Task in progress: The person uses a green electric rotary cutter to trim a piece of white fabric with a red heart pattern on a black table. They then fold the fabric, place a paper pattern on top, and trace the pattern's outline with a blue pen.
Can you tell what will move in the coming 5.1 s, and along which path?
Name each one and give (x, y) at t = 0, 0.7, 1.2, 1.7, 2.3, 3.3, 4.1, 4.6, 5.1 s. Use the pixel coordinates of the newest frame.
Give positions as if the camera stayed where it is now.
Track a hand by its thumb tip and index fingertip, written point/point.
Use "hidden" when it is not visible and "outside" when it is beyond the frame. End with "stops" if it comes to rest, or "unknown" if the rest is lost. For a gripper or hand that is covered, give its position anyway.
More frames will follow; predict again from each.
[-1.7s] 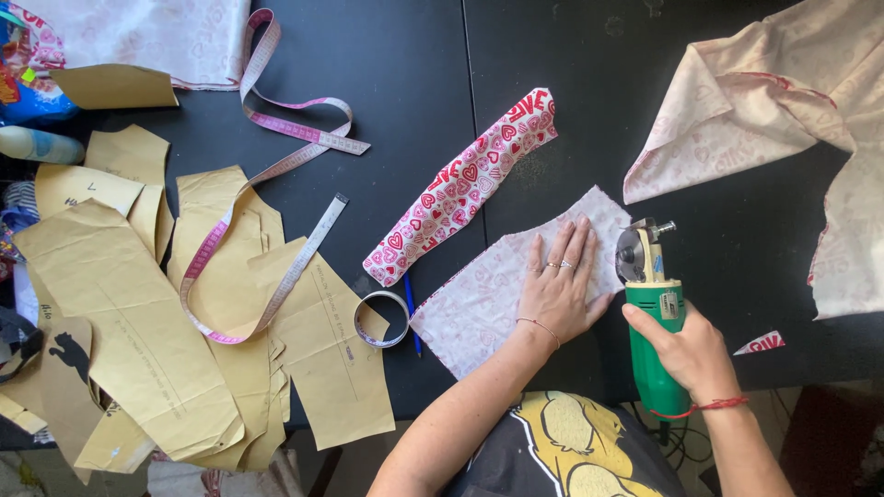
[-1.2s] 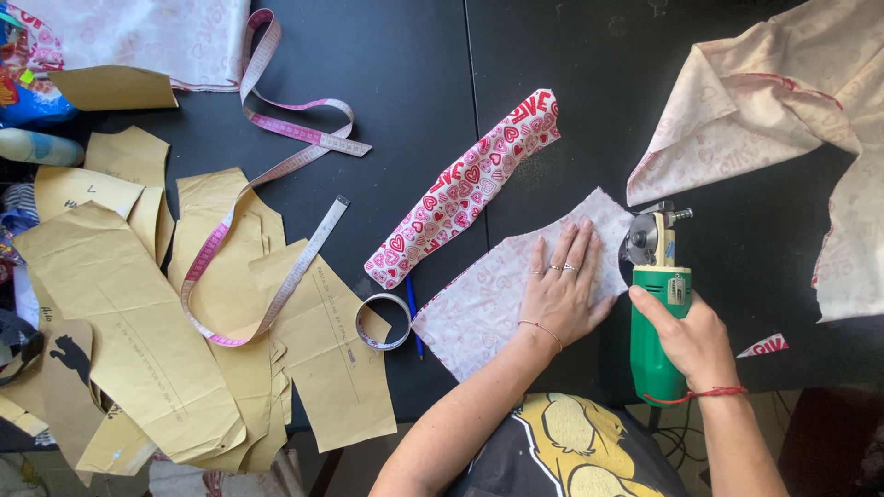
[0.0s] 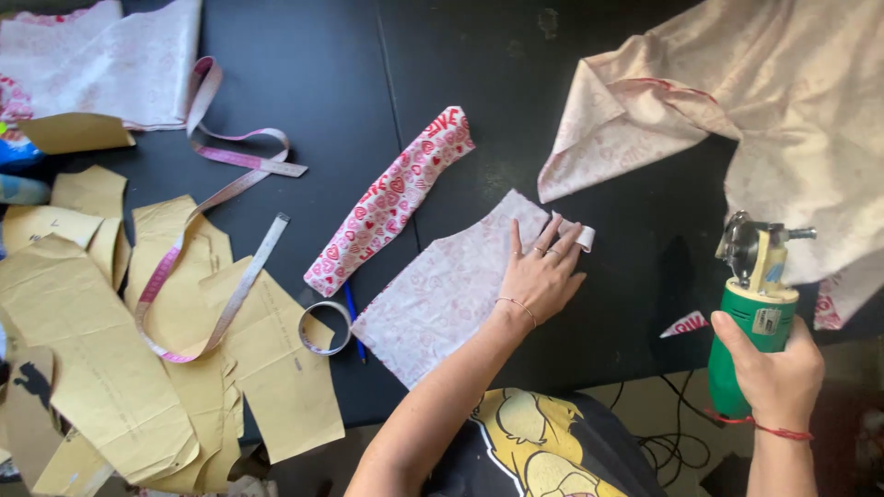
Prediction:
green electric rotary cutter: (753, 315) (696, 278) (619, 292) (520, 309) stops
pale cut fabric panel: (453, 293) (453, 293) (453, 293) (453, 293) (453, 293) (342, 168) (440, 149) hidden hidden
red heart-print fabric piece: (391, 200) (391, 200) (391, 200) (389, 193) (344, 180) (312, 116) (437, 140) (364, 179) (364, 179)
roll of masking tape: (325, 327) (325, 327) (325, 327) (325, 327) (325, 327) (325, 327) (322, 324) (310, 328) (331, 346)
blue pen: (354, 322) (354, 322) (354, 322) (354, 322) (354, 322) (354, 322) (354, 322) (356, 314) (413, 280)
small fabric trimming: (584, 237) (473, 300) hidden hidden hidden hidden hidden hidden hidden
left hand: (581, 276)/(582, 237) (454, 314)/(477, 303) outside (322, 274)/(308, 276) (232, 226)/(246, 231) (260, 217)/(251, 207) (340, 323)/(317, 339) (308, 357)/(303, 353) (300, 386)/(309, 374)
right hand: (722, 316)/(751, 316) (670, 288)/(731, 267) (615, 212)/(635, 255) (452, 137)/(473, 124) (429, 92)/(426, 79) (390, 85)/(395, 70) (476, 104)/(491, 97) (324, 306)/(359, 319) (364, 295)/(358, 287)

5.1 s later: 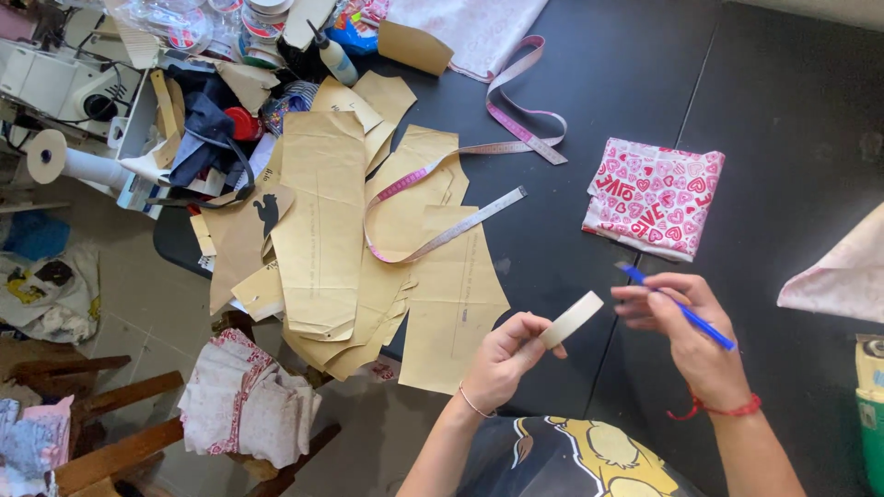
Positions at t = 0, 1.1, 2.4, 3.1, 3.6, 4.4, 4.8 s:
roll of masking tape: (569, 320) (606, 382) (630, 395) (608, 360) (617, 348) (478, 267) (476, 274)
blue pen: (677, 306) (753, 374) (793, 414) (712, 439) (688, 419) (620, 260) (632, 255)
left hand: (546, 339)/(557, 333) (614, 387)/(590, 389) (637, 409)/(615, 409) (617, 376)/(609, 389) (612, 339)/(610, 344) (561, 256)/(568, 227) (591, 240)/(596, 213)
right hand: (652, 296)/(644, 286) (756, 353)/(694, 346) (677, 370)/(680, 404) (645, 371)/(642, 351) (635, 350)/(638, 352) (620, 214)/(631, 172) (624, 209)/(648, 166)

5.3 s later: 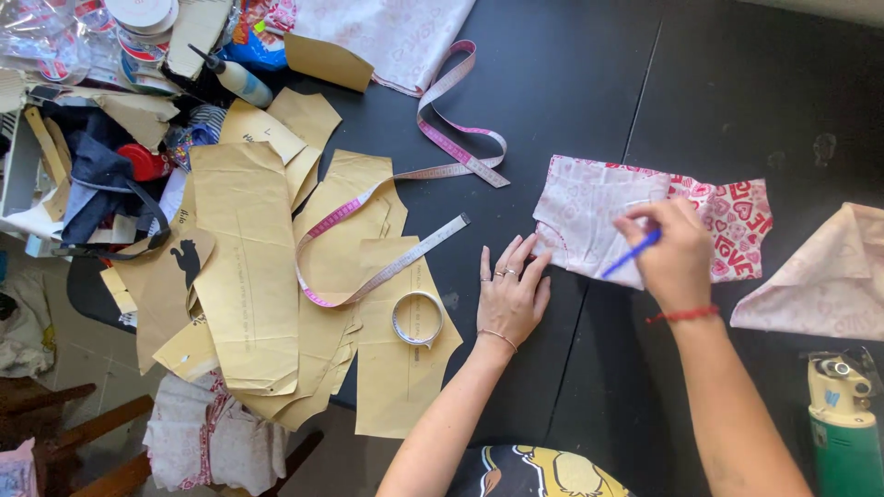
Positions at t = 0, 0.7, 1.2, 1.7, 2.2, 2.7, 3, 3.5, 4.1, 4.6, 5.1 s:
green electric rotary cutter: (845, 433) (845, 433) (845, 433) (845, 433) (845, 433) (845, 433) (845, 433) (845, 433) (845, 433) (726, 429) (499, 354)
pale cut fabric panel: (602, 221) (611, 218) (609, 220) (609, 220) (579, 217) hidden hidden hidden hidden hidden hidden
red heart-print fabric piece: (677, 225) (675, 216) (686, 216) (678, 231) (622, 219) (612, 211) (508, 48) (463, 36) stops
blue pen: (631, 254) (607, 235) (603, 229) (726, 264) (650, 242) (707, 312) (703, 322) (559, 319) (462, 279) stops
left hand: (546, 277)/(550, 253) (561, 235)/(584, 213) (576, 234)/(600, 219) (573, 239)/(601, 220) (525, 232)/(524, 216) (594, 208)/(580, 202) (489, 36)/outside (498, 320)/(493, 294) (510, 405)/(516, 381) (529, 404)/(545, 384) (574, 387)/(587, 373)
right hand: (612, 220)/(628, 216) (599, 233)/(592, 212) (591, 218)/(598, 206) (721, 271)/(751, 260) (639, 244)/(635, 240) (684, 288)/(668, 300) (680, 298)/(659, 309) (538, 360)/(550, 325) (735, 382)/(799, 358) (715, 469)/(772, 450) (502, 401)/(512, 362)

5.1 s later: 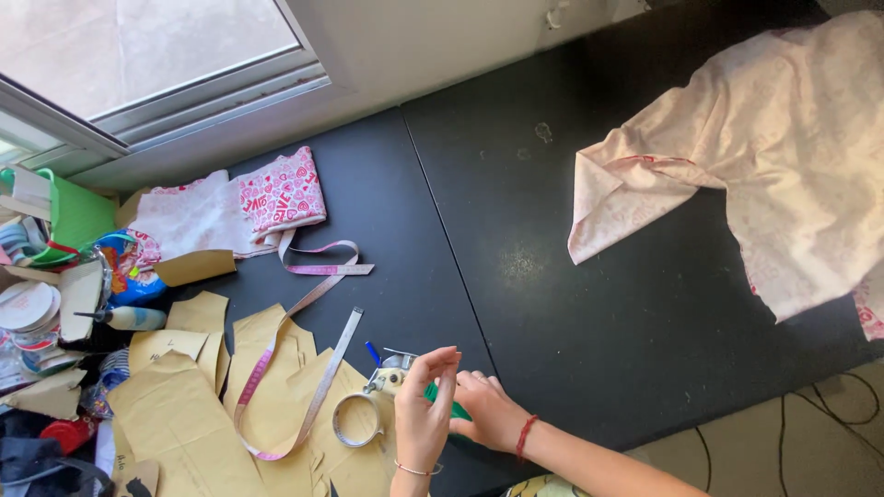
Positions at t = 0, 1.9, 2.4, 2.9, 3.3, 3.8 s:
large pale heart-print fabric: (773, 159) (777, 109) (722, 182) (673, 238) (656, 235) (645, 212)
left hand: (450, 367)/(456, 352) (529, 193)/(538, 186) (557, 299)/(566, 310) (524, 307)/(528, 297) (473, 239)/(464, 246) (592, 263)/(596, 246)

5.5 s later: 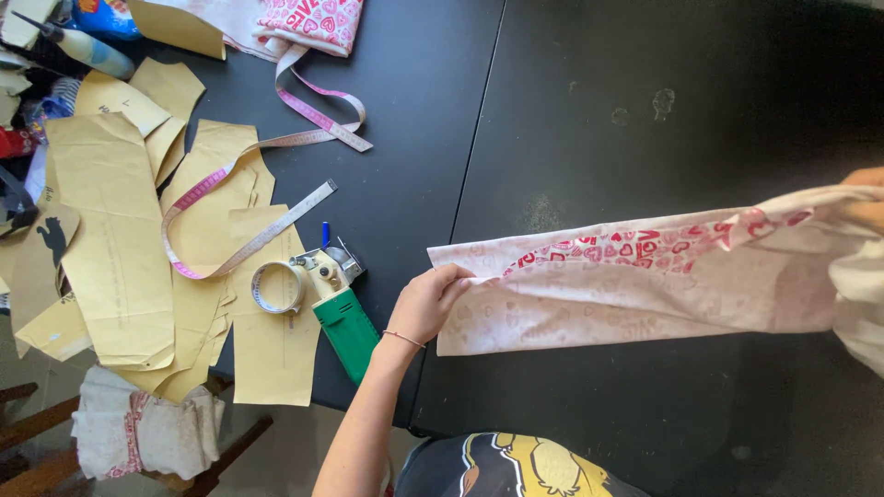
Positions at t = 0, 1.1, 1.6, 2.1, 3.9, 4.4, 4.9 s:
left hand: (468, 282)/(469, 285) (473, 276)/(468, 275) (469, 277)/(465, 275) (470, 278)/(463, 279) (466, 298)/(468, 287) (463, 276)/(453, 285) (632, 294)/(636, 247)
right hand: (835, 263)/(828, 224) (716, 216)/(709, 218) (680, 195)/(676, 202) (681, 201)/(690, 195) (777, 328)/(746, 260) (695, 241)/(732, 231) (675, 221)/(697, 180)

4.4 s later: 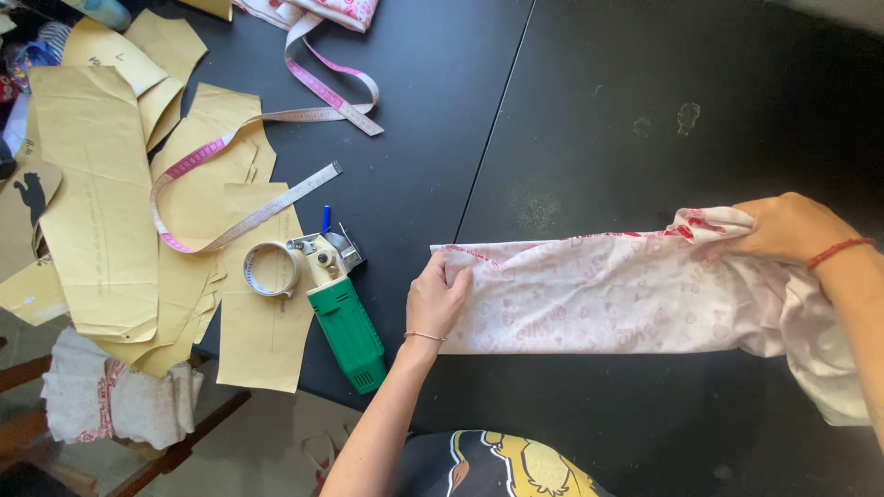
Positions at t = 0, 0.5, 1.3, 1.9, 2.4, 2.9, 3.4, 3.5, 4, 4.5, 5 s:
large pale heart-print fabric: (663, 293) (669, 288) (657, 295) (717, 319) (608, 268) stops
pink and white measuring tape: (257, 119) (257, 119) (257, 119) (257, 119) (257, 119) (257, 119) (257, 119) (257, 119) (237, 126) (179, 123) (179, 123)
long tan paper pattern: (97, 200) (97, 200) (97, 200) (97, 200) (97, 200) (97, 200) (97, 200) (97, 200) (97, 200) (87, 200) (37, 182)
left hand: (464, 274)/(452, 281) (634, 306)/(644, 259) (529, 333)/(528, 296) (618, 348)/(626, 291) (586, 341)/(589, 287) (440, 401)/(451, 379) (161, 327)/(160, 315) (174, 330)/(172, 315) (188, 333)/(154, 291) (164, 308)/(101, 257) outside
right hand: (703, 258)/(741, 252) (686, 237)/(713, 196) (691, 365)/(674, 348) (736, 367)/(713, 362) (601, 324)/(623, 286) (554, 357)/(563, 322) (176, 353)/(158, 340) (170, 324)/(144, 311) (221, 186)/(221, 136) (167, 276)/(198, 245) (118, 299)/(163, 266)

